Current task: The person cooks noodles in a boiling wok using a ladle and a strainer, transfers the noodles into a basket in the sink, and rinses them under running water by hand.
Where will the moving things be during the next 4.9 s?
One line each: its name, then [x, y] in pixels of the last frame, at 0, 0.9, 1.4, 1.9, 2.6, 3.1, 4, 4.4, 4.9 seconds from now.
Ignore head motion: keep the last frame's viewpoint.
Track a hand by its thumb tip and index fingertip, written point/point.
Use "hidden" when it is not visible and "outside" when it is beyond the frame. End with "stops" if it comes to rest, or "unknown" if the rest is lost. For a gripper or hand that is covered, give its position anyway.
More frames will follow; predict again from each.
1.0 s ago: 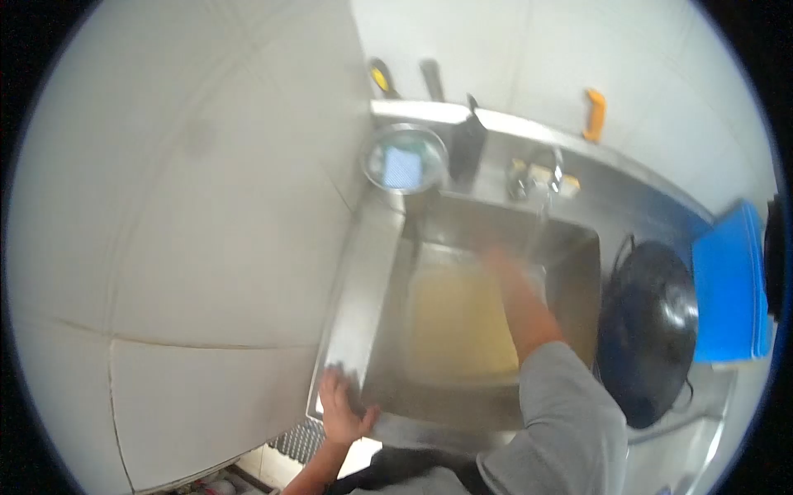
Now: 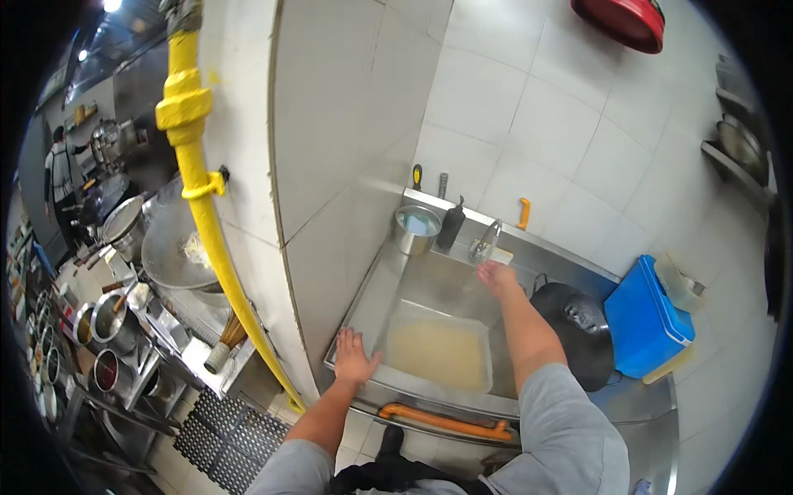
right hand: [489, 262]/[486, 259] [477, 242]/[470, 242] [405, 255]/[399, 258] [357, 293]/[356, 290] [469, 287]/[462, 291] [373, 358]/[370, 347] [394, 382]/[383, 375] [401, 357]/[387, 346] [465, 280]/[461, 278]

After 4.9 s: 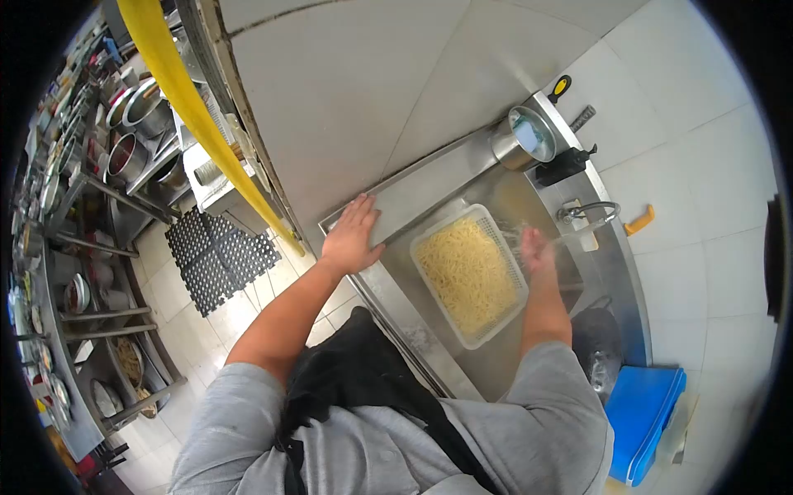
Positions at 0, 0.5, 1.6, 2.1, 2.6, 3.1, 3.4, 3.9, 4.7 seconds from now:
small stainless steel bowl: hidden hidden [36, 344] [36, 344] [47, 339] [72, 328] [104, 316] [419, 315] [472, 264]
left hand: [380, 244]/[377, 211] [224, 360]/[199, 344] [64, 339]/[66, 337] [37, 346]/[36, 350] unknown
right hand: [538, 234]/[535, 228] [507, 274]/[517, 261] [166, 226]/[166, 223] [183, 312]/[193, 303] unknown

